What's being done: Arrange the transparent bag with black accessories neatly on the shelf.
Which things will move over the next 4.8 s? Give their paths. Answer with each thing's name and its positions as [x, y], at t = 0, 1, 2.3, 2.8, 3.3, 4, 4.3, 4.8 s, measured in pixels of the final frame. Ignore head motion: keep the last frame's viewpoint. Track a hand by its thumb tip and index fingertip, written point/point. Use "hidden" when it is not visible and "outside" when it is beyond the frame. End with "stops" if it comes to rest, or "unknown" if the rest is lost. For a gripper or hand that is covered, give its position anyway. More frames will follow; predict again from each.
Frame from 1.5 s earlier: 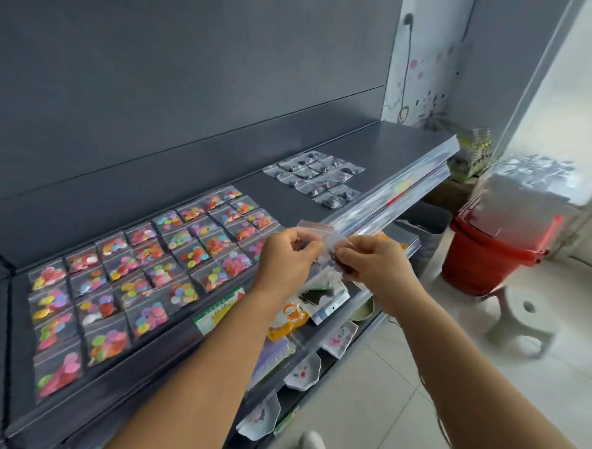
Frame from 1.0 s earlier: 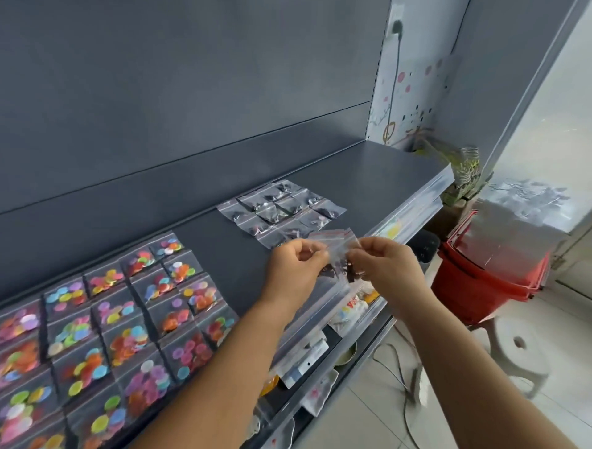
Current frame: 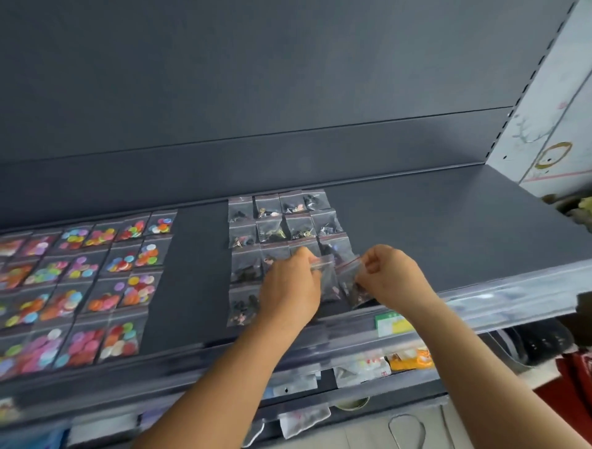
left hand: [316, 266]/[315, 255] [325, 293]/[319, 289] outside outside outside outside outside outside
right hand: [360, 275]/[363, 270] [343, 294]/[332, 295] outside outside outside outside outside outside

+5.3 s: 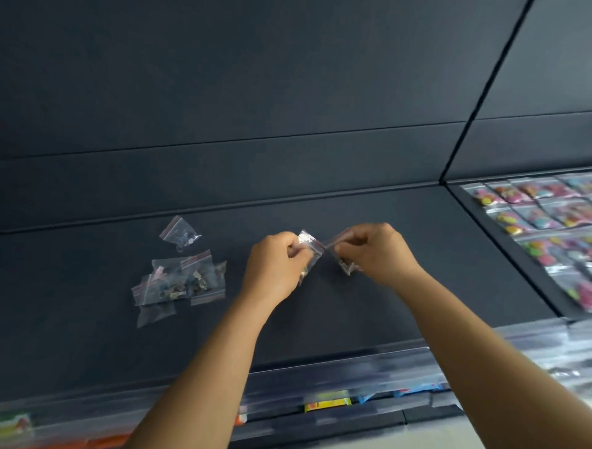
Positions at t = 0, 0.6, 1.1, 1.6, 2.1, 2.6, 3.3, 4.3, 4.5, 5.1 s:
clear bag of gold zipper pulls: [308, 252] outside outside outside outside outside outside stops
clear bag of dark metal accessories: [344, 254] outside outside outside outside outside outside stops
left hand: [306, 250]/[302, 258] outside outside outside outside outside outside outside outside outside
right hand: [341, 245]/[332, 248] outside outside outside outside outside outside outside outside outside

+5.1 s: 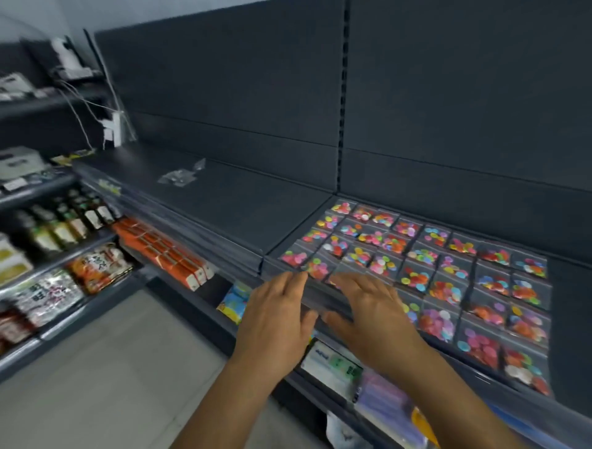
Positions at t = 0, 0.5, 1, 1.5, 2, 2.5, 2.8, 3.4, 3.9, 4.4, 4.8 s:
clear bag of black accessories: hidden hidden [182, 180] [182, 180] [181, 181] [187, 186] [188, 183] [230, 189] [322, 274] [516, 397] outside
clear bag of black accessories: hidden hidden [191, 179] [191, 179] [198, 187] [202, 189] [204, 184] [247, 189] [341, 290] outside outside
left hand: [317, 301]/[304, 257] [212, 245]/[202, 219] [174, 190]/[166, 173] [168, 181]/[170, 168] [173, 181]/[182, 182] [182, 183]/[182, 181] [181, 178]/[184, 171] [224, 193]/[226, 178] [313, 277]/[324, 273] [510, 406]/[510, 409] outside
right hand: [320, 306]/[328, 265] [211, 245]/[220, 218] [180, 187]/[187, 172] [170, 181]/[177, 170] [189, 184]/[191, 187] [193, 186]/[199, 185] [198, 181]/[196, 182] [237, 189]/[234, 188] [316, 276]/[322, 274] [514, 412]/[527, 415] outside

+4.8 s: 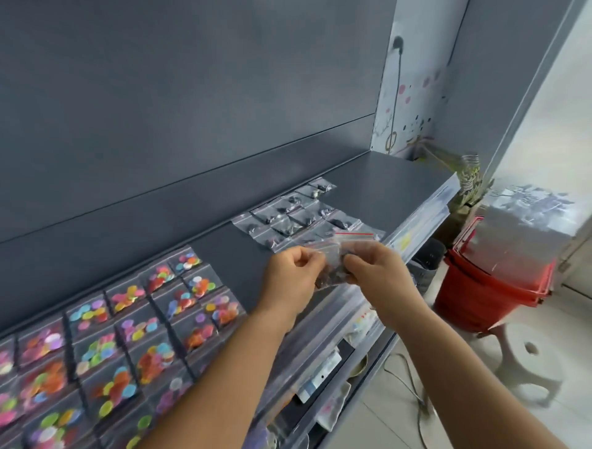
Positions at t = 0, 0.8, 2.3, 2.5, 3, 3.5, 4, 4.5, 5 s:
clear bag of black accessories: [326, 261] [334, 191] [330, 197] stops
clear bag of black accessories: [355, 252] [349, 185] [347, 190] stops
left hand: [322, 254]/[325, 263] [330, 186]/[331, 188] [339, 197]/[334, 189] [335, 197]/[319, 178] [230, 297]/[184, 275] outside unknown
right hand: [344, 259]/[334, 253] [354, 180]/[354, 186] [350, 190]/[338, 189] [337, 195]/[324, 179] [237, 289]/[213, 254] outside unknown

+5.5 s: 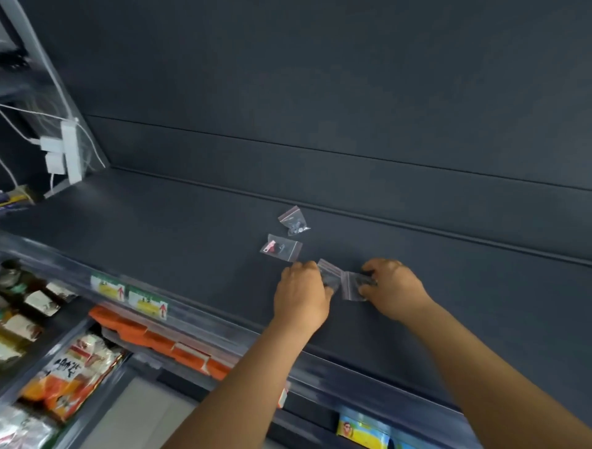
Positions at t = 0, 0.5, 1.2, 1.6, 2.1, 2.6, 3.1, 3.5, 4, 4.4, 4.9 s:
clear bag of black accessories: [328, 275] [401, 275] outside hidden hidden hidden hidden hidden hidden hidden hidden
clear bag of black accessories: [356, 286] [442, 277] outside hidden hidden hidden hidden hidden hidden hidden hidden
left hand: [329, 280]/[313, 271] [405, 285]/[398, 283] outside unknown
right hand: [362, 286]/[362, 267] [442, 288]/[436, 285] outside unknown

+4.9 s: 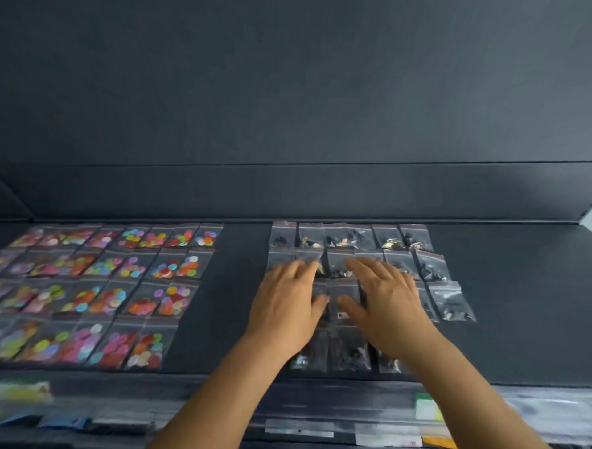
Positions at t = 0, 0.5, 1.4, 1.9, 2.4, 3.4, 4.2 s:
left hand: [330, 287]/[319, 250] [65, 323]/[56, 281] outside outside outside outside outside
right hand: [335, 291]/[344, 251] [69, 324]/[88, 277] outside outside outside outside outside

